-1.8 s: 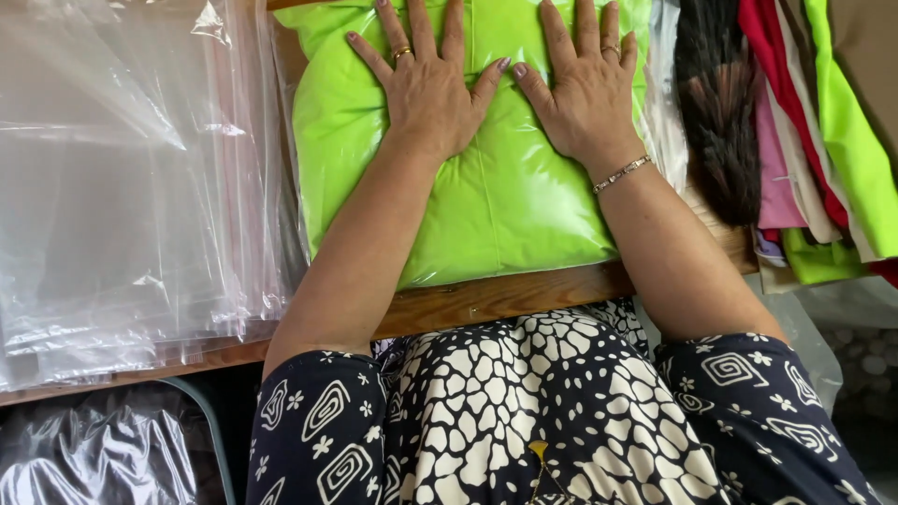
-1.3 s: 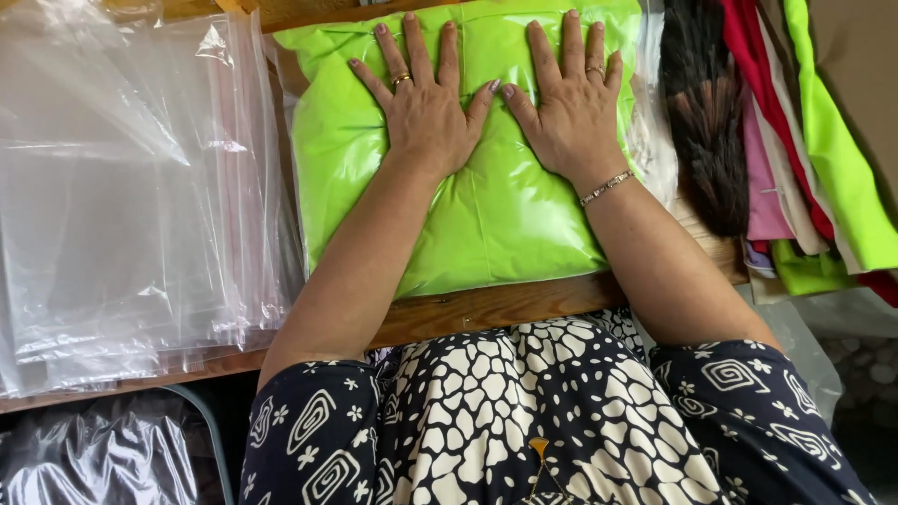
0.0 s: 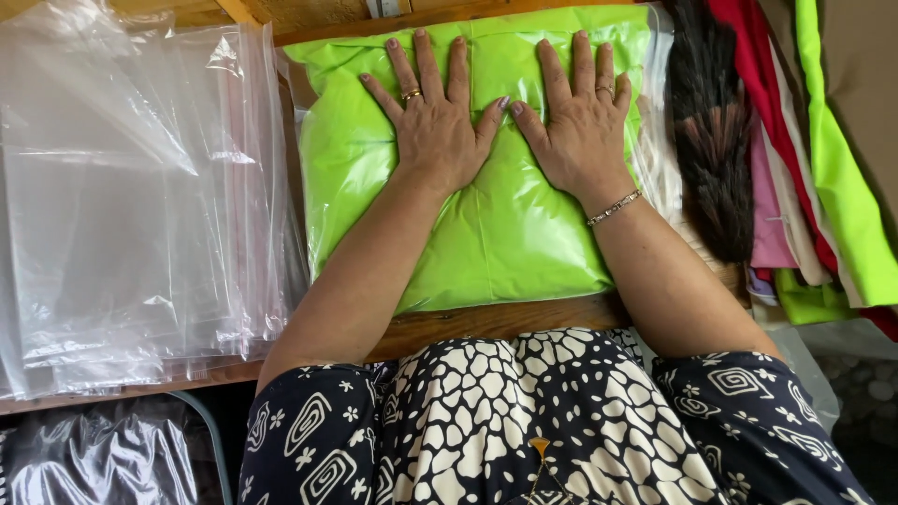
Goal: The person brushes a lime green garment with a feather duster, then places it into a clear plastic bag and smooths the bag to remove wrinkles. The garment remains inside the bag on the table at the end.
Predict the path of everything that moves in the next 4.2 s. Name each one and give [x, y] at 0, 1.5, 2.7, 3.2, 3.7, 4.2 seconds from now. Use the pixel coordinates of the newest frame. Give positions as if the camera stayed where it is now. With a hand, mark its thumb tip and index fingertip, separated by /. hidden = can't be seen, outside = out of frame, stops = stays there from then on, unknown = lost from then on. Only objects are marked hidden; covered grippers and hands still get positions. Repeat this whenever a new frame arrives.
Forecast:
left hand: [504, 99]/[456, 39] [492, 114]/[456, 38] [484, 82]/[451, 11] [430, 78]/[407, 30] [430, 79]/[405, 29] [402, 65]/[392, 34]
right hand: [515, 103]/[544, 43] [455, 91]/[480, 37] [481, 85]/[514, 37] stops

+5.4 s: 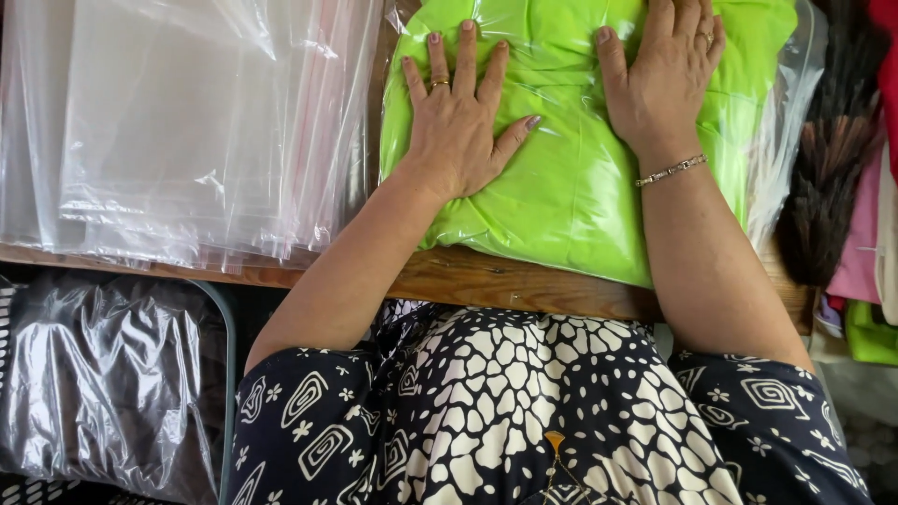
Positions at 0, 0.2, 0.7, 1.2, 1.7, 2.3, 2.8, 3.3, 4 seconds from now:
lime green garment: [575, 123] [574, 123] [582, 124] [582, 136] [577, 148] [567, 181] [534, 168] [518, 158] [531, 157]
clear plastic bag: [586, 126] [585, 126] [594, 129] [588, 133] [589, 152] [583, 186] [564, 173] [550, 164] [573, 167]
left hand: [535, 118]/[502, 42] [534, 118]/[502, 42] [529, 126]/[496, 54] [604, 221]/[596, 127] [663, 183]/[647, 96] [689, 124]/[672, 35] [684, 147]/[676, 52] [678, 164]/[668, 67] [671, 168]/[663, 64]
right hand: [605, 31]/outside [603, 30]/outside [756, 129]/[810, 148] [738, 156]/[774, 150] [783, 165]/[782, 166] [733, 266]/[709, 229] [648, 191]/[628, 133] [584, 166]/[599, 93] [729, 237]/[724, 208]

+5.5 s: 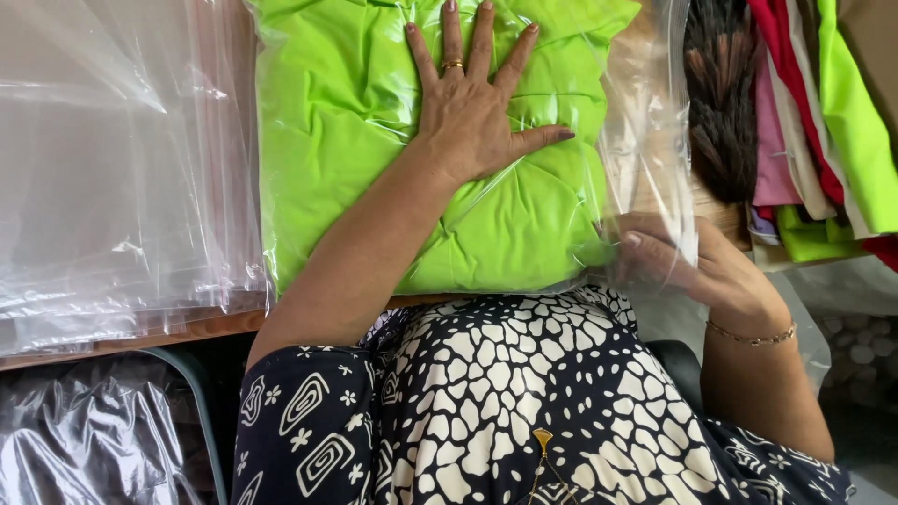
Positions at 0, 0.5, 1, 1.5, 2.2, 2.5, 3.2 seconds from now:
left hand: [567, 129]/[532, 25] [569, 132]/[532, 26] [562, 129]/[533, 27] [541, 96]/[533, 27] [547, 99]/[533, 30] [536, 74]/[515, 13] [453, 99]/[403, 20]
right hand: [633, 243]/[606, 253] [712, 226]/[673, 235] [501, 223]/[535, 131] [504, 228]/[533, 145] [506, 226]/[533, 144] [506, 224]/[532, 142] [512, 229]/[538, 144]

